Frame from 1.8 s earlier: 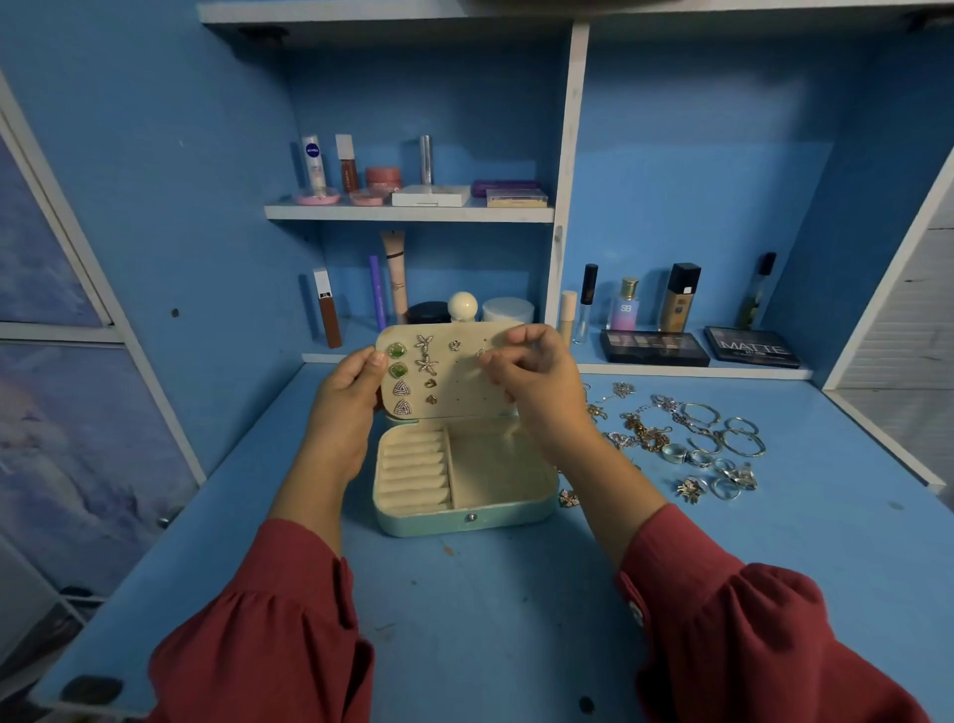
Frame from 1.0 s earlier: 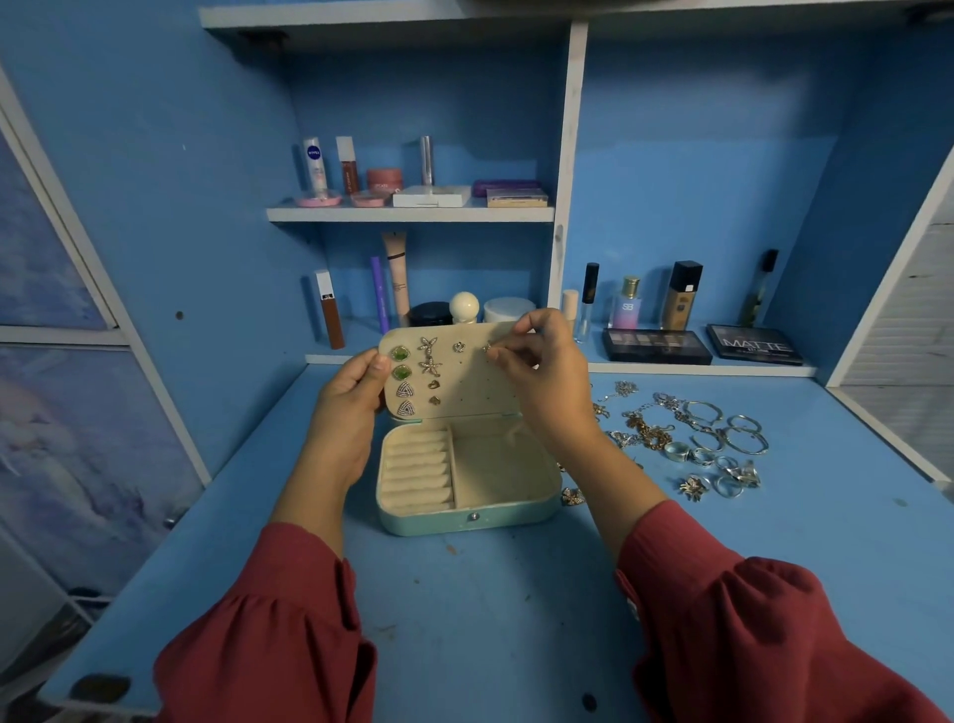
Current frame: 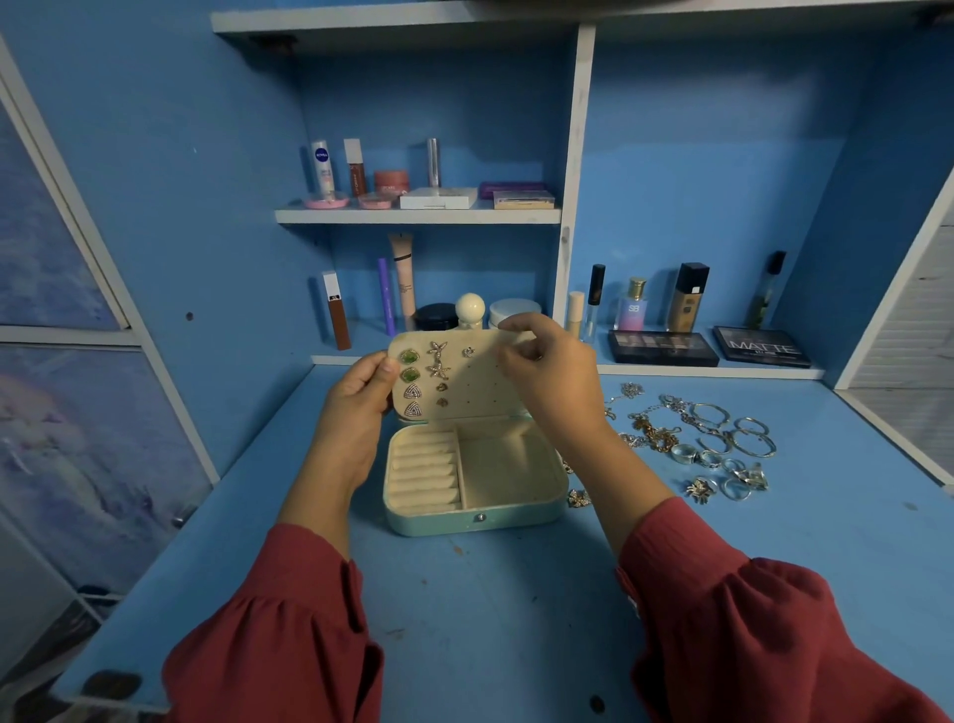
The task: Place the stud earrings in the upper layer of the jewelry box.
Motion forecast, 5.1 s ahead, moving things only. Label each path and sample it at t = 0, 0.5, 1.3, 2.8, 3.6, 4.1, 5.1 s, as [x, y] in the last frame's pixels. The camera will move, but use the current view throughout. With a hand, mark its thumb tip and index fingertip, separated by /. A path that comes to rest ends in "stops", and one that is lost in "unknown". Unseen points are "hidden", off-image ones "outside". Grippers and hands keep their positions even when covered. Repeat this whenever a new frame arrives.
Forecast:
left hand: [394, 362]/[411, 354] [469, 361]/[458, 316] [474, 344]/[473, 325] [474, 405]/[470, 399] [627, 542]/[635, 538] [617, 528]/[617, 529] [607, 539]/[621, 536]
right hand: [506, 344]/[499, 325] [504, 352]/[501, 331] [504, 353]/[501, 335] [526, 378]/[512, 389] [537, 423]/[533, 396] stops

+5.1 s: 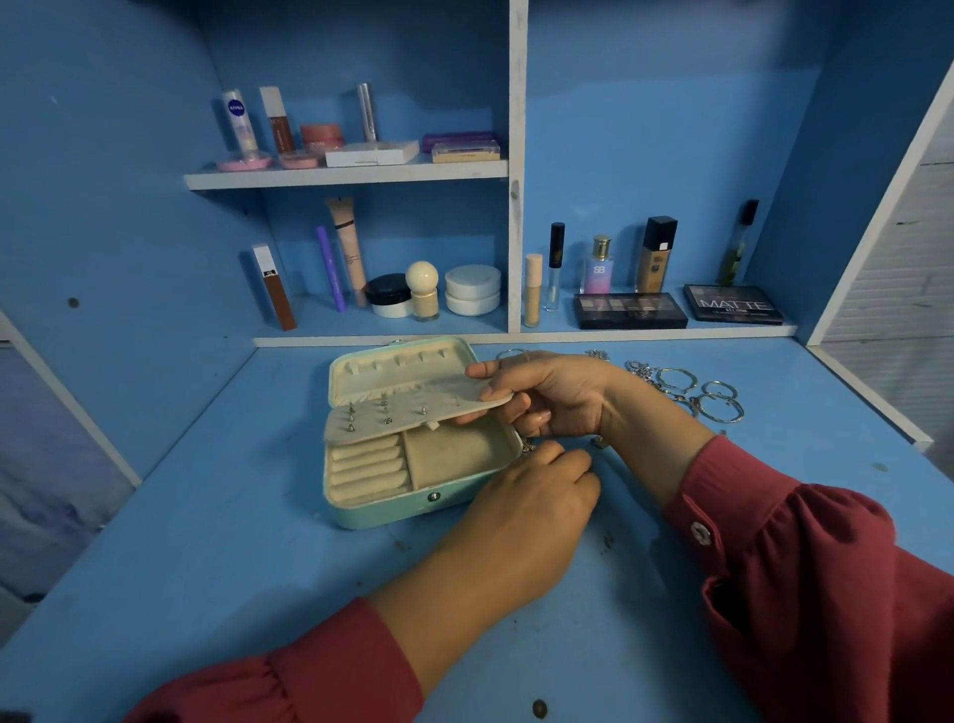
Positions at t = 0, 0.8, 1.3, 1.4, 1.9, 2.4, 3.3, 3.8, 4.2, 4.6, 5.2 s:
left hand: [564, 520]/[577, 517] [552, 487]/[559, 473] [447, 377]/[459, 368] [446, 382]/[458, 372] [456, 397]/[468, 393] [453, 403]/[470, 397] [448, 402]/[478, 382] [444, 394]/[481, 390] [452, 394]/[461, 400] stops
right hand: [485, 402]/[479, 371] [477, 408]/[471, 375] [487, 404]/[473, 371] [487, 404]/[473, 371] [488, 406]/[475, 374] [487, 408]/[473, 374] [485, 410]/[470, 386] [484, 410]/[471, 391] [486, 409]/[474, 373] [484, 408]/[473, 370] [496, 383]/[477, 376]

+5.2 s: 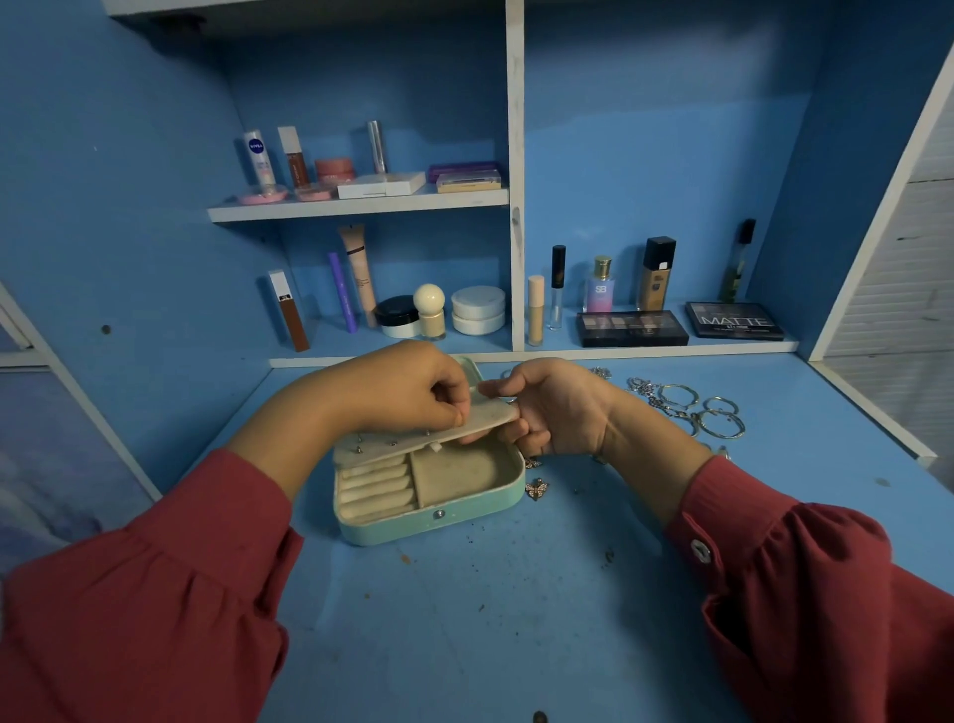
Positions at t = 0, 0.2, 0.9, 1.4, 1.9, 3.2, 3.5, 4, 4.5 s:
mint green jewelry box with earring panel: [425, 455] [424, 455] [426, 455] [424, 449] [423, 440] [407, 434] stops
gold butterfly stud earring: [531, 464] [531, 464] [531, 464] [531, 464] [531, 464] [529, 461] [530, 463] [494, 386] [460, 357]
left hand: [460, 414]/[471, 420] [461, 414]/[470, 420] [461, 422]/[468, 430] [326, 407]/[366, 390] [341, 402]/[354, 397] [329, 383]/[343, 383] stops
right hand: [498, 401]/[481, 394] [509, 418]/[488, 394] [507, 422]/[487, 398] [502, 401]/[493, 389] [506, 360]/[491, 349] [532, 446]/[550, 447] [532, 448]/[552, 450] [503, 373]/[501, 375] [469, 333]/[476, 368]

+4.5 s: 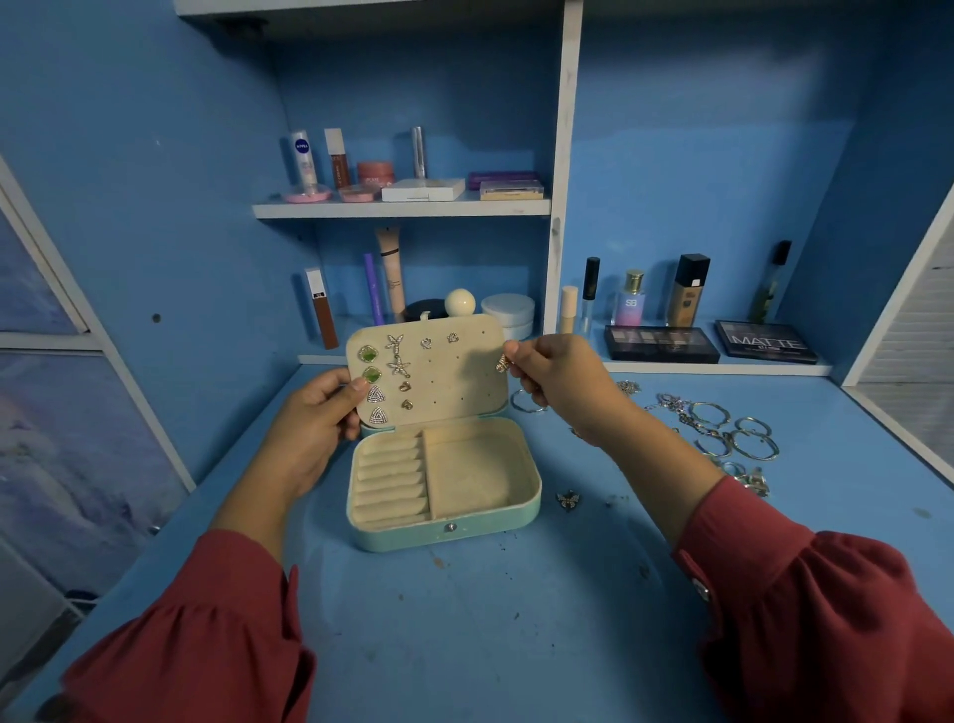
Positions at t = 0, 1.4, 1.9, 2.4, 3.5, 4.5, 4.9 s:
mint green jewelry box with earring panel: [440, 437] [440, 438] [441, 446] [442, 455] [445, 455] [446, 457] [464, 464]
gold butterfly stud earring: [502, 364] [482, 345] [492, 364] [499, 389] hidden hidden hidden
left hand: [364, 381]/[379, 382] [364, 387]/[382, 381] [365, 405]/[380, 395] [371, 429]/[375, 411] [598, 488]/[597, 491] [590, 490]/[587, 491] [504, 384]/[516, 385]
right hand: [508, 340]/[514, 375] [500, 321]/[494, 328] [507, 334]/[501, 347] [519, 377]/[515, 376] [525, 435]/[532, 407] [524, 437]/[529, 409] [528, 431]/[536, 405]

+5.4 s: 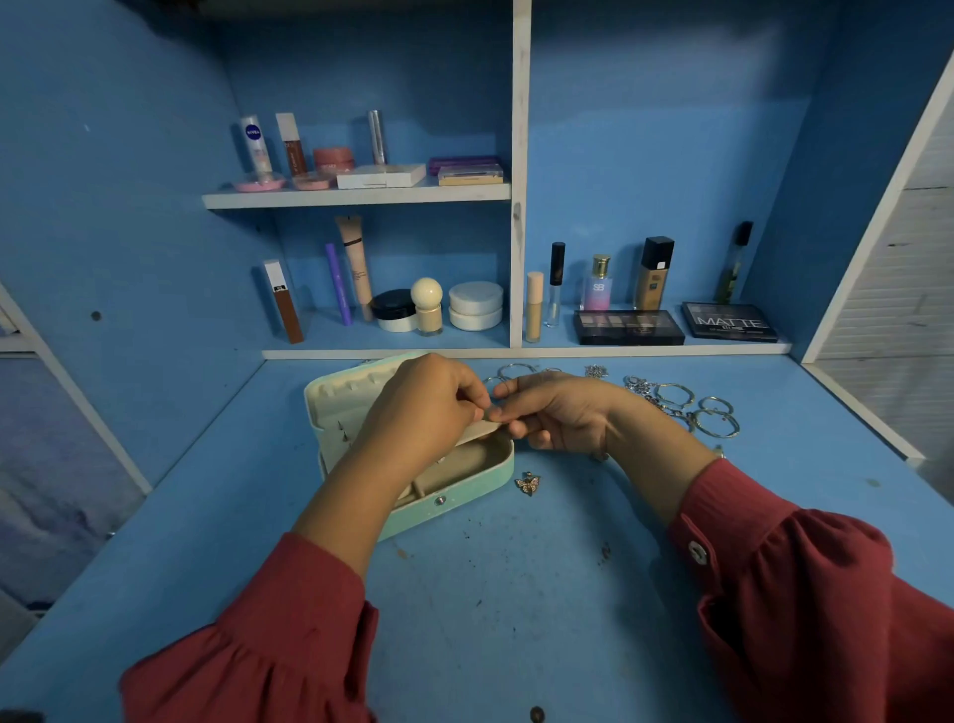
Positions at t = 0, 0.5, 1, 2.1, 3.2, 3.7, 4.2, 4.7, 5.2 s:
mint green jewelry box with earring panel: [428, 458] [420, 457] [421, 461] [419, 455] [418, 454] [418, 456] [416, 449] [411, 447] [406, 435]
left hand: [477, 407]/[497, 408] [477, 414]/[500, 410] [475, 405]/[495, 396] [477, 409]/[488, 415] [478, 408]/[485, 413] [487, 407]/[484, 418] [413, 359]/[432, 355] [300, 443]/[328, 405] [317, 413]/[331, 399]
right hand: [490, 419]/[497, 394] [491, 420]/[495, 393] [489, 421]/[487, 392] [490, 420]/[495, 391] [492, 421]/[497, 390] [492, 420]/[498, 391] [489, 400]/[484, 393] [482, 379]/[475, 368] [494, 375]/[490, 365]

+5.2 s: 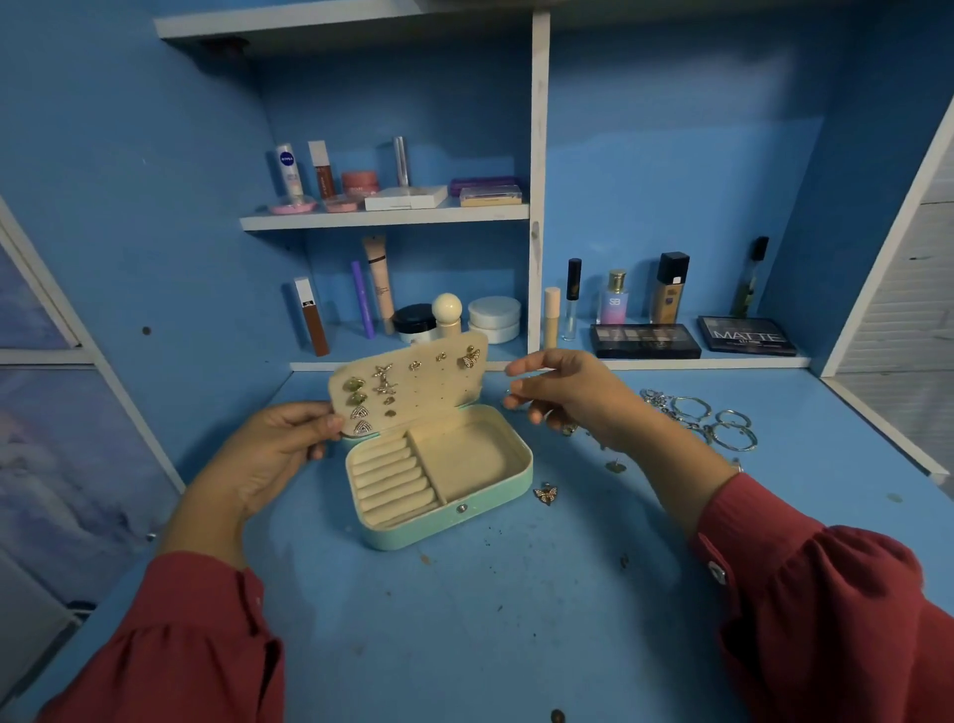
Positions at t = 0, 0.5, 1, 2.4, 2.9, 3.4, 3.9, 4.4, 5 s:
gold butterfly stud earring: [546, 493] [547, 495] [547, 482] [500, 395] [459, 382] [462, 380] [461, 380] [458, 382] [470, 390]
left hand: [345, 422]/[359, 410] [341, 407]/[353, 401] [343, 405]/[352, 396] [343, 402]/[353, 394] [343, 402]/[350, 393] [342, 403]/[350, 395] [342, 403]/[351, 395] [341, 406]/[350, 396] [343, 422]/[355, 409]
right hand: [513, 388]/[510, 378] [544, 485]/[548, 475] [542, 472]/[544, 471] [505, 387]/[511, 374] [467, 373]/[501, 355] [464, 366]/[494, 355] [461, 369]/[485, 352] [477, 362]/[473, 369] [489, 348]/[484, 364]

